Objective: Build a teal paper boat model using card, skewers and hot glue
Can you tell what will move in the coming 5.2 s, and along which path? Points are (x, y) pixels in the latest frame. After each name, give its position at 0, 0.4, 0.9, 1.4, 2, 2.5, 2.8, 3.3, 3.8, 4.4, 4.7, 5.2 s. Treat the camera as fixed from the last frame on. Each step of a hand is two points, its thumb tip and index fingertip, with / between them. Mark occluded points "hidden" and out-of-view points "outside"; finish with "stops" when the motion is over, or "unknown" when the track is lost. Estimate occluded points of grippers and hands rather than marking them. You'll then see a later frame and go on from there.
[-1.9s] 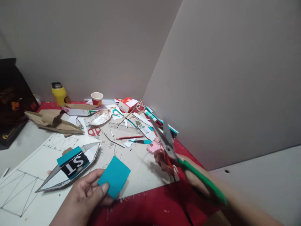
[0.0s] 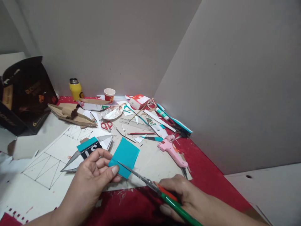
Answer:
scissors with green and orange handles: (154, 188) (152, 189) (162, 186) (163, 189) (154, 193) (159, 184) (162, 179) (133, 131) stops
teal card square: (125, 158) (131, 165) (120, 162) stops
small teal strip with white back: hidden hidden (130, 190) (121, 161) (128, 167) (128, 169) (127, 175) (128, 180) (125, 170) (128, 180) (126, 180) (126, 188)
pink hot glue gun: (171, 150) (171, 150) (171, 150) (171, 150) (171, 150) (171, 150) (171, 150) (171, 150) (171, 150) (171, 150) (168, 145) (182, 145)
left hand: (122, 164)/(112, 160) (128, 172)/(116, 165) (133, 182)/(129, 173) (119, 163)/(113, 161) (125, 170)/(116, 169) (128, 173)/(118, 172) (128, 173)/(119, 172) (129, 177)/(120, 175) (127, 171)/(121, 165) (129, 178)/(123, 176) (125, 177)/(124, 178) (128, 188)/(124, 184)
right hand: (159, 208)/(171, 211) (159, 215)/(159, 204) (162, 205)/(170, 211) (171, 216)/(160, 185) (159, 215)/(158, 207) unknown

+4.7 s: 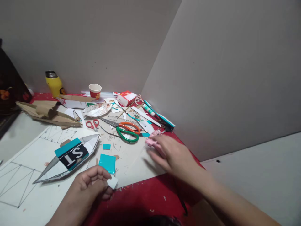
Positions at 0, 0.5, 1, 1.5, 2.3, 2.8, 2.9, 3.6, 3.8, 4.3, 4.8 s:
small teal strip with white back: (112, 182) (113, 191) (110, 185) (100, 190) (127, 183) (118, 194) (111, 197) (72, 193) (71, 189) (72, 183) (73, 181)
pink hot glue gun: (154, 141) (166, 140) (166, 147) (143, 168) (148, 161) (163, 164) (144, 169) (100, 180) (100, 178) (99, 178) (101, 176)
left hand: (111, 180)/(111, 180) (114, 191)/(111, 187) (113, 189)/(114, 180) (109, 186)/(104, 185) (133, 176)/(133, 168) (122, 183)/(125, 183) (116, 187)/(111, 193) (76, 188)/(65, 184) (76, 183)/(64, 180) (76, 178)/(64, 165) (77, 178)/(67, 166)
right hand: (150, 155)/(149, 144) (172, 146)/(172, 140) (164, 154)/(153, 159) (143, 177)/(129, 186) (147, 159)/(138, 181) (154, 170)/(140, 172) (135, 184)/(127, 182) (106, 182)/(114, 183) (108, 180)/(114, 183) (106, 182)/(113, 181) (108, 179)/(115, 179)

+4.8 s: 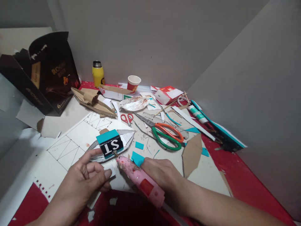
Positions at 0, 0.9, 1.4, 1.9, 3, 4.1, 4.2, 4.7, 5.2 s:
small teal strip with white back: (110, 169) (109, 172) (110, 176) (116, 180) (121, 154) (122, 158) (122, 157) (120, 161) (121, 159)
pink hot glue gun: (140, 179) (148, 185) (170, 160) (166, 156) stops
left hand: (115, 169)/(103, 152) (114, 170)/(103, 155) (111, 176)/(98, 151) (119, 180)/(101, 149) (114, 150)/(111, 154) (116, 151)/(110, 160) (116, 152)/(110, 160) stops
right hand: (144, 182)/(154, 187) (152, 182)/(160, 191) (180, 169)/(175, 158) (114, 185)/(124, 184) (121, 155)/(128, 162) (130, 167)/(130, 174) (130, 167)/(130, 173) (121, 158)/(128, 167) (122, 156)/(128, 165)

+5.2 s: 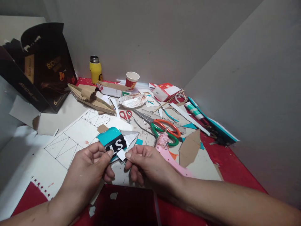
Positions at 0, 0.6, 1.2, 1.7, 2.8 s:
small teal strip with white back: (121, 154) (121, 156) (121, 156) (121, 157) (123, 167)
teal and white paper boat with ST lettering: (113, 143) (114, 142) (114, 143) (113, 144) (119, 154)
left hand: (117, 150)/(110, 158) (121, 153)/(114, 151) (121, 154)/(117, 152) (115, 154)/(115, 153) (98, 153)/(100, 153)
right hand: (123, 151)/(128, 161) (123, 152)/(128, 162) (123, 154)/(126, 162) (130, 137)/(116, 127) (124, 139)/(109, 133)

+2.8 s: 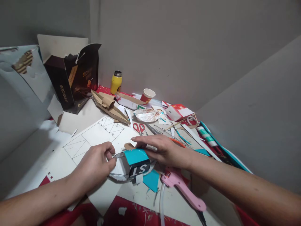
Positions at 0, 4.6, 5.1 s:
pink hot glue gun: (179, 185) (161, 164) (186, 162)
teal and white paper boat with ST lettering: (135, 165) hidden (145, 187)
right hand: (143, 151)/(130, 142) (161, 175)/(144, 171) (185, 172)/(191, 172)

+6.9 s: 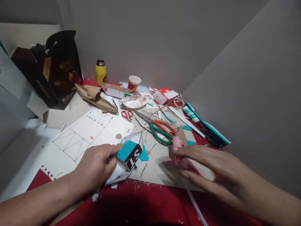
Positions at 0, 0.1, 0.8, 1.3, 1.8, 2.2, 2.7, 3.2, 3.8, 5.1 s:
teal and white paper boat with ST lettering: (129, 156) (128, 156) (126, 155) (125, 157) (124, 157) (123, 153) (135, 133) (156, 111) (170, 120) (147, 124)
left hand: (111, 158)/(117, 165) (111, 158)/(116, 165) (111, 156)/(110, 159) (112, 158)/(112, 157) (111, 156)/(107, 157) (111, 157)/(109, 154) (111, 139)/(111, 138) (134, 117)/(141, 114) (125, 90)/(127, 101) (121, 99)/(124, 99)
right hand: (186, 169)/(173, 154) (168, 164)/(159, 154) (137, 150)/(130, 134) (129, 152)/(122, 149) (128, 151)/(121, 149) (130, 149)/(121, 135) (148, 155)/(141, 148) (146, 118)/(138, 128) (163, 132)/(157, 137) (154, 135)/(151, 135)

